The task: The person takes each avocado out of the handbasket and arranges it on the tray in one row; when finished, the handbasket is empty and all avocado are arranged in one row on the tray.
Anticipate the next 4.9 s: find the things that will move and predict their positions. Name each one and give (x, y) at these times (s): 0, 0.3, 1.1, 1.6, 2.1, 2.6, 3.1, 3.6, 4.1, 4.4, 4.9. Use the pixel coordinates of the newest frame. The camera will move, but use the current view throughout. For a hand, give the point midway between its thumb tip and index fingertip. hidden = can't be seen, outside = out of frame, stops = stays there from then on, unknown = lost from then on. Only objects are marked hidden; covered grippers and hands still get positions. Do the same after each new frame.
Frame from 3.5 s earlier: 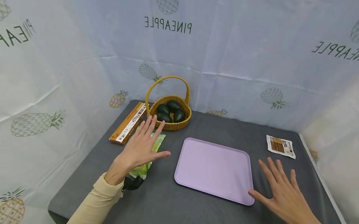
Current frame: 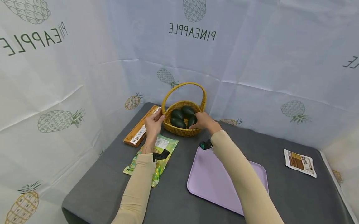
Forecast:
dark green avocado: (192, 122) (191, 122) (195, 118) (206, 126) (208, 153) (204, 160) (203, 162) (203, 163) (203, 162) (200, 164) (202, 165)
right hand: (191, 123) (191, 123) (194, 118) (206, 127) (207, 154) (203, 162) (202, 164) (202, 164) (201, 164) stops

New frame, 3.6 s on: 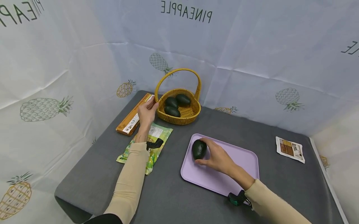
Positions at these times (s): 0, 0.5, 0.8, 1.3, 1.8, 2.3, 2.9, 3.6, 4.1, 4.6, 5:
right hand: (198, 151) (198, 151) (197, 151) (195, 152) (194, 153) (193, 148) (194, 110) (184, 101) (183, 103) stops

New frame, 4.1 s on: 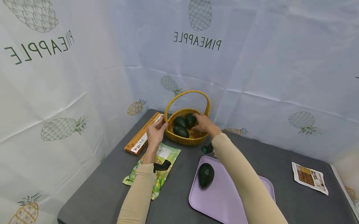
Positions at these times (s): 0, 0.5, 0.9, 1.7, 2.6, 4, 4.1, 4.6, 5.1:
dark green avocado: (191, 121) (190, 121) (192, 124) (198, 133) (205, 135) (229, 181) (228, 181) (226, 180) (224, 178)
left hand: (165, 120) (165, 121) (165, 121) (168, 124) (172, 127) stops
right hand: (192, 121) (189, 121) (190, 123) (197, 130) (204, 134) (226, 184) (226, 183) (224, 183) (221, 179)

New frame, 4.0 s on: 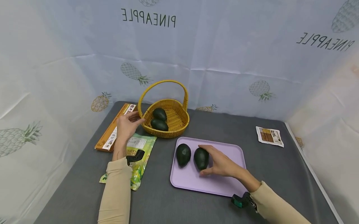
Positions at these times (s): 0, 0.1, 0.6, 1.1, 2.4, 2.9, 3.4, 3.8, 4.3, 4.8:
dark green avocado: (160, 114) (160, 114) (160, 114) (160, 114) (160, 114) (160, 114) (160, 114) (152, 115) (155, 114) (161, 114)
right hand: (199, 162) (199, 161) (197, 161) (194, 158) (195, 155) (170, 117) (158, 115) (158, 117) (158, 116) (163, 114)

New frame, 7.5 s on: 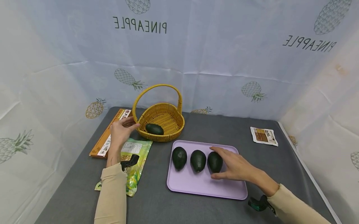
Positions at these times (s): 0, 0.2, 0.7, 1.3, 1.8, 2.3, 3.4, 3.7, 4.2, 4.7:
dark green avocado: (155, 129) (155, 129) (155, 129) (155, 129) (153, 130) (159, 125) (218, 131) (228, 140) (236, 153) hidden
right hand: (211, 163) (204, 156) (167, 128) (152, 129) (151, 130) (156, 126) (218, 132) (228, 141) (236, 155) unknown

